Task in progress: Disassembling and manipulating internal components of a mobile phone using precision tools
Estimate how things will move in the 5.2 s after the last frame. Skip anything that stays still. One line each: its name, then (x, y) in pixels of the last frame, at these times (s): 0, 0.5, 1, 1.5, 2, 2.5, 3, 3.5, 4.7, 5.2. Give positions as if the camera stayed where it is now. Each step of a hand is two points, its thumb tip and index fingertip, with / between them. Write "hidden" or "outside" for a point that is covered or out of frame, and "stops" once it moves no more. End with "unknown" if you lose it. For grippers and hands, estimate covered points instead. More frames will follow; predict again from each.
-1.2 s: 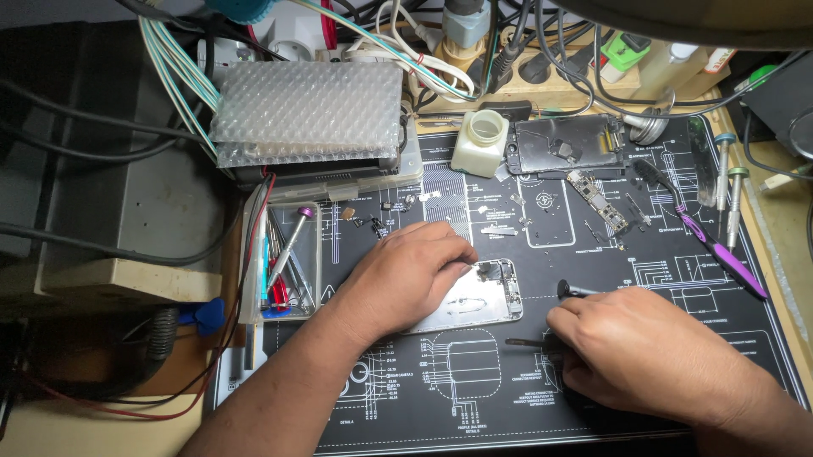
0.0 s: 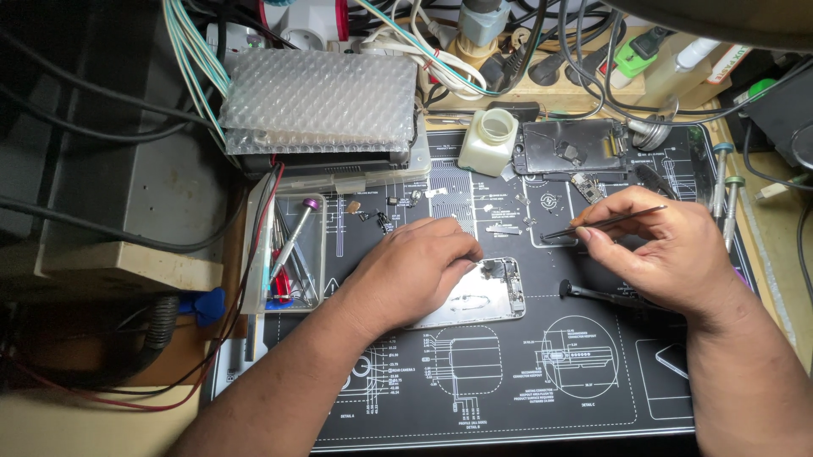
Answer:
black precision tweezers: (603, 222) (604, 224) (608, 227) (581, 286) (574, 287) (571, 285) (572, 284) (579, 285) (574, 285) (580, 279)
left hand: (470, 265)/(475, 262) (469, 265)/(475, 262) (470, 265)/(474, 263) (471, 263)/(472, 263) (471, 263)/(475, 259) (490, 310)/(501, 304) (486, 315)/(508, 307) (487, 313)/(504, 306) (488, 315)/(509, 305) (495, 314)/(509, 305)
right hand: (584, 238)/(589, 225) (584, 238)/(588, 224) (586, 243)/(589, 230) (558, 300)/(559, 290) (553, 303)/(551, 292) (552, 299)/(550, 290) (554, 298)/(551, 289) (558, 298)/(555, 288) (553, 299)/(550, 290) (558, 292)/(556, 280)

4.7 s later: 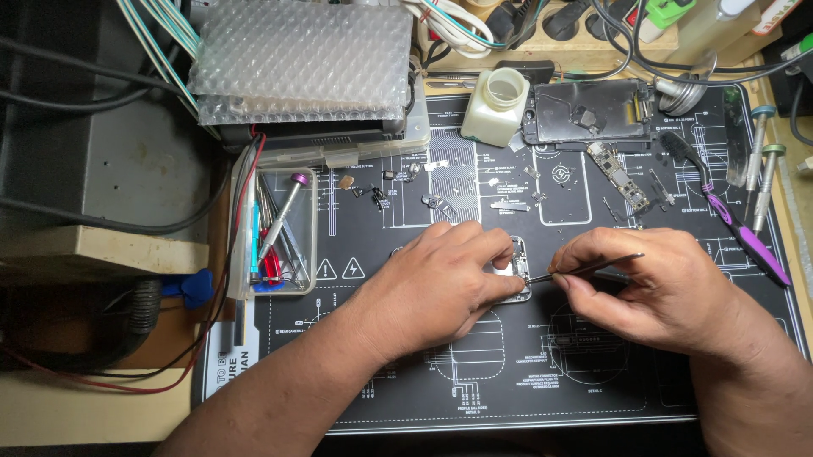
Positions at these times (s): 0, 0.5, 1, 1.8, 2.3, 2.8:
black precision tweezers: (586, 268) (593, 261) (588, 266) (711, 203) (632, 273) (613, 274)
dark precision screwdriver with black cap: (610, 278) (610, 278) (610, 278) (610, 278) (618, 282) (614, 294)
right hand: (562, 282)/(560, 273) (568, 276)/(567, 262) (566, 277)/(564, 272) (686, 206)/(674, 218) (627, 294)/(623, 271) (610, 308)/(642, 298)

